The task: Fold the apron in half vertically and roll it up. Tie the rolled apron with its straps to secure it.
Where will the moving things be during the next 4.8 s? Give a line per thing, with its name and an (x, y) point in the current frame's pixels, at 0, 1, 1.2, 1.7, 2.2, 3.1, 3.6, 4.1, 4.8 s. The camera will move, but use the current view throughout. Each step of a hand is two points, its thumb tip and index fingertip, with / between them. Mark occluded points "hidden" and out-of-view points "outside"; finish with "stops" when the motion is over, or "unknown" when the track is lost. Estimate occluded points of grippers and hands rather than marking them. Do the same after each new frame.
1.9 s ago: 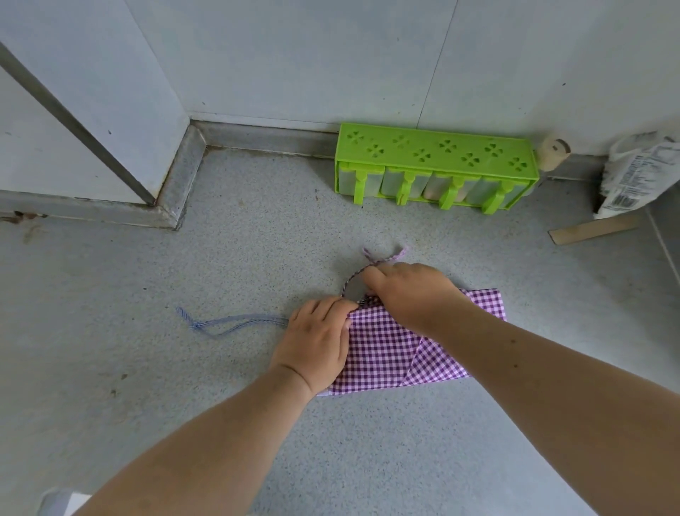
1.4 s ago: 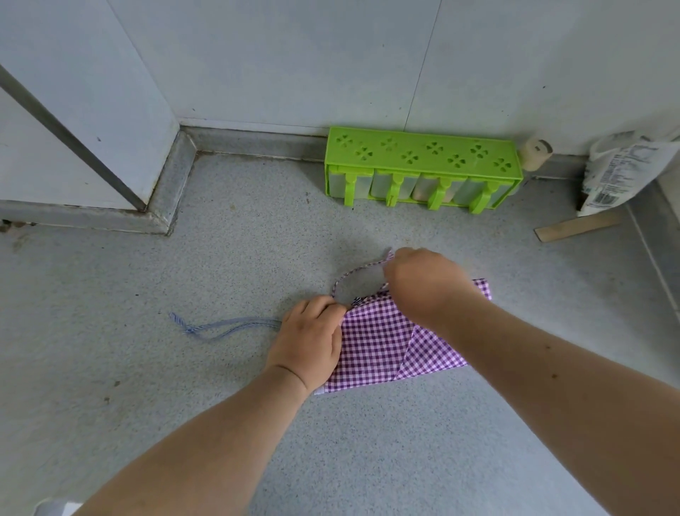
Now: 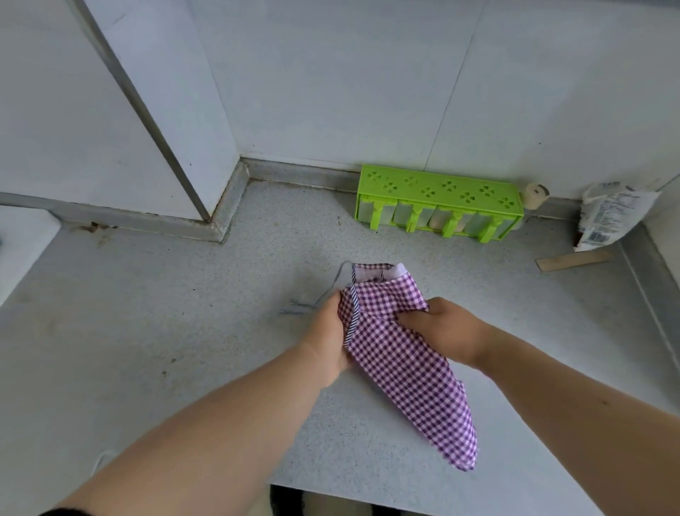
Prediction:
purple checkered apron: (404, 356) (404, 383) (398, 383) (407, 391) stops
left hand: (342, 293)/(373, 304) (408, 359)/(422, 347) (407, 344)/(395, 347) (426, 347)/(420, 344) (440, 352)/(449, 337) (438, 339)/(430, 349) (442, 354)/(431, 368) (452, 363)/(442, 357) (444, 348)/(432, 351)
right hand: (399, 311)/(397, 333) (427, 324)/(418, 341) (427, 328)/(426, 344) (448, 348)/(445, 366) (452, 356)/(449, 365) (458, 342)/(464, 356) (445, 341)/(450, 357) (453, 354)/(441, 356) (454, 339)/(452, 340)

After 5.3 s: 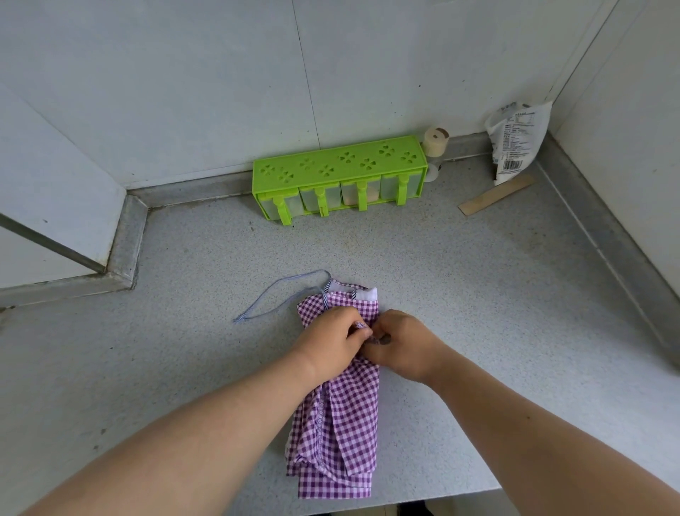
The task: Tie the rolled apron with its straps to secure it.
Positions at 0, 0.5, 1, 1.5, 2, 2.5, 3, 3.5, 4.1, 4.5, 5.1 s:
purple checkered apron: (338, 393) (340, 392) (339, 395) (341, 395) (340, 396) (330, 400) (328, 401) (330, 400) (328, 401) (331, 403) (331, 409)
left hand: (368, 326)/(362, 332) (367, 321)/(356, 332) (369, 329)/(364, 337) (360, 315)/(348, 328) (370, 326)/(369, 335) (366, 344)/(371, 339) (366, 342)/(364, 340) (364, 341)/(356, 335) (362, 343)/(369, 340) (364, 343)/(375, 340) (361, 342)/(363, 346)
right hand: (363, 346)/(372, 346) (366, 339)/(371, 329) (380, 342)/(393, 353) (394, 371)/(373, 371) (385, 352)/(386, 367) (381, 338)/(374, 341) (365, 347)/(363, 344) (369, 343)/(361, 342) (371, 358)/(368, 355) (380, 358)/(384, 360) (379, 362)/(380, 364)

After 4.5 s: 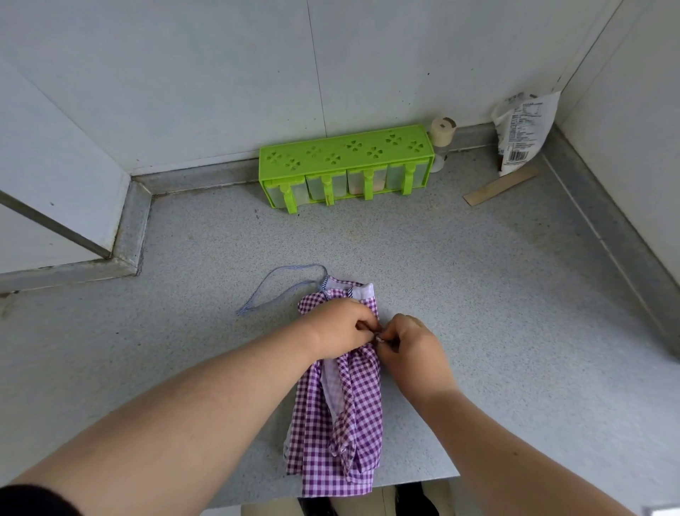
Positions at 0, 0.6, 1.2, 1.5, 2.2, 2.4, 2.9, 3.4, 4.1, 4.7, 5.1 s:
purple checkered apron: (338, 387) (338, 393) (337, 394) (339, 394) (366, 404) (358, 403) (312, 407) (280, 417) (251, 443) (265, 442) (274, 444)
left hand: (370, 330)/(380, 327) (367, 328)/(369, 332) (369, 325)/(371, 328) (296, 289)/(301, 310) (301, 297)/(312, 307) (290, 292)/(301, 303) (234, 263)/(252, 290) (185, 262)/(214, 263) (196, 282)/(205, 297) (187, 281)/(193, 310) (201, 320)/(179, 342)
right hand: (385, 344)/(390, 345) (384, 348)/(386, 349) (378, 356)/(374, 351) (347, 297)/(347, 293) (324, 291)/(321, 310) (333, 286)/(326, 306) (295, 257)/(297, 275) (254, 267)/(253, 263) (201, 318)/(186, 323) (190, 311)/(191, 321) (187, 309)/(207, 307)

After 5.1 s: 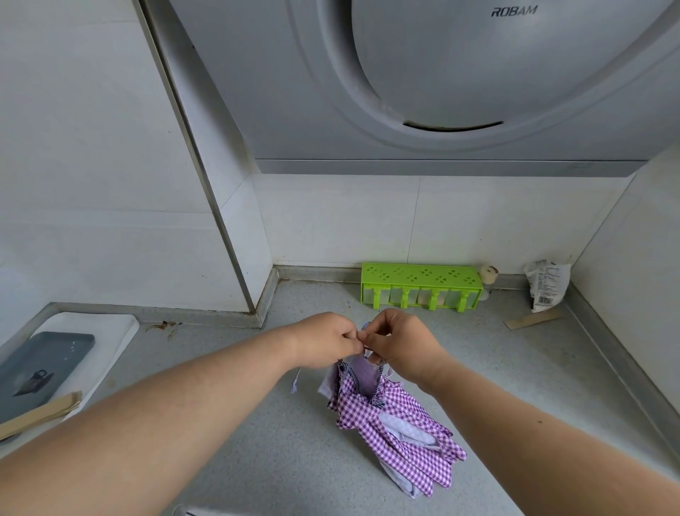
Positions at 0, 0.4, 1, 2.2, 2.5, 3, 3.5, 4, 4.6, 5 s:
left hand: (360, 344)/(350, 352) (357, 349)/(352, 354) (342, 344)/(349, 349) (348, 346)/(350, 341) (349, 339)/(355, 340) (348, 340)/(350, 340) (352, 341)/(357, 344) (355, 346)/(354, 351) (355, 354)/(355, 358) (353, 356)/(357, 363)
right hand: (360, 334)/(369, 336) (370, 349)/(357, 347) (366, 330)/(356, 343) (356, 333)/(356, 336) (355, 334)/(344, 334) (352, 336)/(348, 342) (360, 331)/(356, 340) (364, 342)/(356, 334) (364, 344)/(362, 346) (372, 349)/(363, 348)

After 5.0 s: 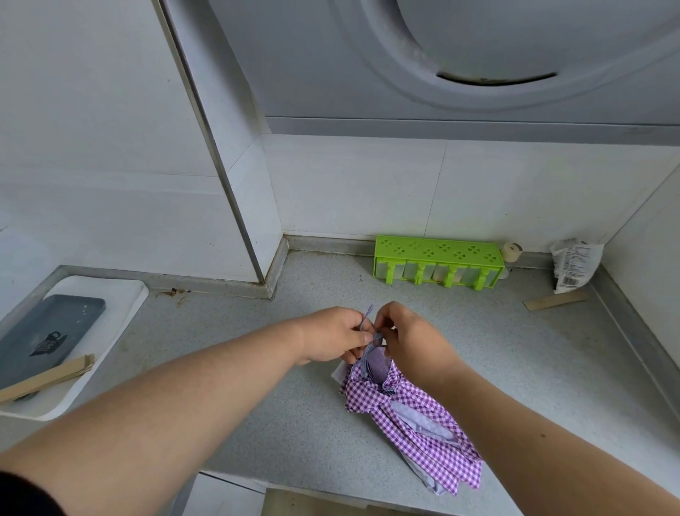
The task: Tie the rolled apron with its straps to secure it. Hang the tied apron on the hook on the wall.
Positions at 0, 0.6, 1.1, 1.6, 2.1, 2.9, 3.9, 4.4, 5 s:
purple checkered apron: (407, 417) (408, 423) (407, 424) (415, 429) (369, 373) (232, 270) outside outside outside
left hand: (366, 335)/(371, 342) (366, 336)/(371, 341) (333, 315)/(334, 325) (355, 325)/(366, 340) (366, 296)/(362, 297) (115, 72)/(141, 86) outside unknown
right hand: (387, 329)/(378, 327) (374, 330)/(378, 335) (376, 355)/(376, 358) (374, 356)/(368, 344) (387, 287)/(368, 277) (103, 109)/(130, 157) outside outside outside

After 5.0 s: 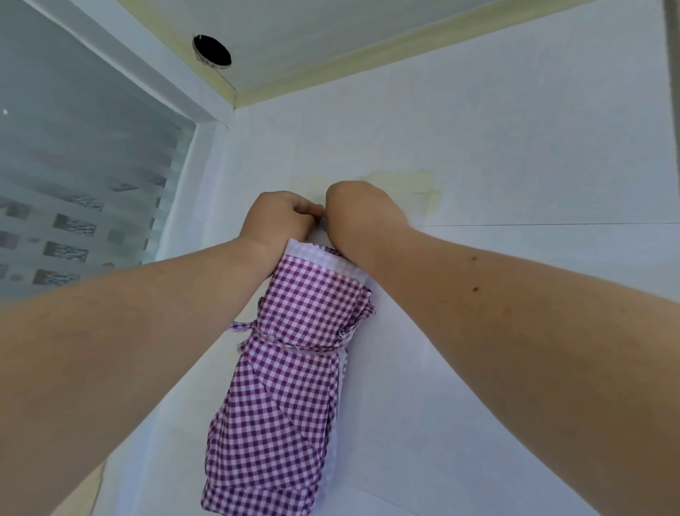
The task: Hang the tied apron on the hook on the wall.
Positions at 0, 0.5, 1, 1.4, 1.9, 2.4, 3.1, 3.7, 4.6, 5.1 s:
purple checkered apron: (289, 378) (289, 409) (277, 426) (282, 432) (280, 441) (282, 432) (274, 432) (280, 418) (283, 430) (264, 433)
left hand: (301, 218)/(322, 212) (285, 229)/(313, 263) (272, 303)/(272, 300) (281, 315)/(289, 323) (282, 323)/(291, 329) (277, 455)/(279, 445) (263, 450)/(268, 442) (274, 371)/(285, 368) (277, 413)/(289, 423) (254, 433)/(265, 426)
right hand: (340, 215)/(346, 218) (343, 245)/(342, 242) (313, 267)/(318, 285) (292, 289)/(311, 306) (296, 301)/(314, 323) (272, 434)/(288, 433) (269, 430)/(294, 437) (325, 227)/(323, 223) (275, 414)/(320, 401) (273, 449)/(275, 460)

